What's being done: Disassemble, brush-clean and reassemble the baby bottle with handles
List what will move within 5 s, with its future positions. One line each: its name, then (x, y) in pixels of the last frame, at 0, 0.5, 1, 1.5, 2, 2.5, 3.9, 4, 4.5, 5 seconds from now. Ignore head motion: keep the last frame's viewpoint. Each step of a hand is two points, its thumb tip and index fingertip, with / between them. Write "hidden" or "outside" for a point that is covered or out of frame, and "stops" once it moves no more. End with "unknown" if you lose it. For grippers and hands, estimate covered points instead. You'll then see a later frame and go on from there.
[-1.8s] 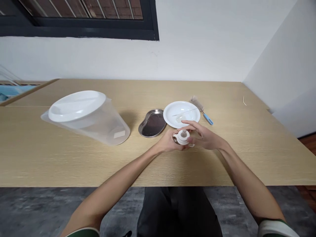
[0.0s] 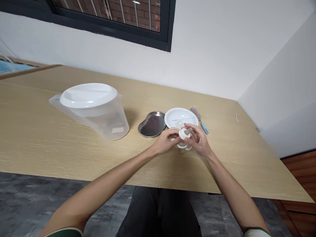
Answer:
white screw collar ring: (185, 134) (185, 135) (184, 134) (187, 132) (187, 132) (188, 132) (192, 124) (192, 124) (188, 126) (188, 126)
left hand: (185, 138)/(186, 136) (184, 138)/(186, 136) (185, 139)/(186, 139) (185, 137)/(185, 141) (185, 137)/(184, 142) (185, 137)/(183, 143) (185, 138)/(187, 141) stops
right hand: (185, 140)/(184, 125) (184, 139)/(184, 129) (187, 135)/(185, 129) (191, 132)/(190, 134) (193, 131)/(193, 135) (193, 129)/(194, 133) (196, 124)/(195, 122) (193, 126)/(193, 123) stops

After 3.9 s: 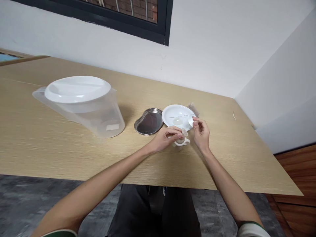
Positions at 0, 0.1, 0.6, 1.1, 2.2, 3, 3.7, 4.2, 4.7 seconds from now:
white screw collar ring: (190, 122) (190, 122) (186, 124) (186, 124) (186, 125) (192, 121) (182, 126) (176, 125) (176, 125)
right hand: (194, 122)/(193, 120) (191, 124)/(191, 120) (188, 125)/(189, 121) (189, 124)/(189, 122) (191, 124)/(191, 121) (198, 122)/(195, 116) (184, 125)/(183, 125) (185, 126)/(181, 125) (183, 135)/(180, 130)

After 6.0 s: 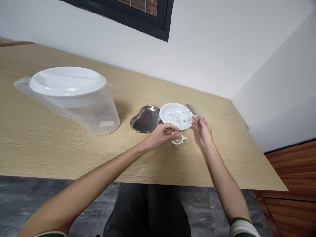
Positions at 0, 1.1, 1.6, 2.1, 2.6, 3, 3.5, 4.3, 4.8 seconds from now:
clear silicone nipple: (196, 118) hidden hidden hidden (190, 118) (185, 117) (180, 121) stops
left hand: (182, 137)/(181, 132) (181, 136)/(181, 132) (181, 136)/(180, 132) (181, 136)/(181, 133) (181, 136)/(181, 133) (181, 137)/(181, 133) (180, 136)/(181, 132) (178, 144)/(177, 129) (176, 149)/(178, 130)

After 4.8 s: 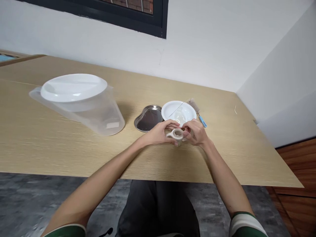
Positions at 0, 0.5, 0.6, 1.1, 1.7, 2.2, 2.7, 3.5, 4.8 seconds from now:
left hand: (178, 146)/(180, 127) (178, 142)/(178, 123) (177, 140)/(176, 121) (177, 136)/(177, 119) (179, 142)/(179, 121) (177, 143)/(179, 124) (176, 145)/(180, 125) (176, 147)/(180, 127) (158, 109)/(156, 124)
right hand: (183, 132)/(183, 131) (183, 129)/(179, 124) (182, 131)/(179, 124) (184, 131)/(178, 123) (180, 134)/(177, 121) (181, 138)/(176, 123) (181, 141)/(175, 126) (180, 142)/(175, 126) (213, 109)/(211, 118)

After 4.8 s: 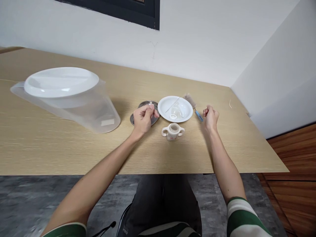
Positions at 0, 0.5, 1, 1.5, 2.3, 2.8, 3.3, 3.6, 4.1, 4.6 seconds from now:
translucent pitcher with white lid: (74, 100) (74, 100) (74, 100) (74, 100) (74, 100) (83, 104) (135, 98) (162, 95) (159, 84) (171, 85)
left hand: (154, 104)/(153, 119) (156, 106)/(152, 120) (157, 106)/(156, 120) (162, 109)/(158, 114) (75, 99)/(83, 105) (8, 79)/(50, 102) unknown
right hand: (208, 104)/(207, 112) (196, 114)/(199, 111) (196, 114)/(197, 115) (196, 114)/(198, 114) (194, 116)/(200, 110) (201, 110)/(206, 107) stops

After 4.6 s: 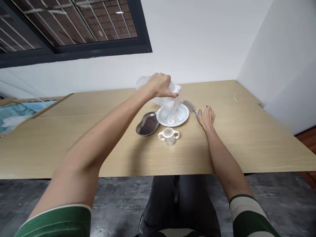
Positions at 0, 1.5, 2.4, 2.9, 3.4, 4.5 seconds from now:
translucent pitcher with white lid: (160, 95) (168, 104) (151, 112) (158, 117) (155, 117) (100, 124)
left hand: (177, 96)/(169, 86) (182, 98)/(171, 91) (156, 106)/(148, 98) (163, 116)/(148, 104) (157, 116)/(151, 103) (76, 116)/(75, 124)

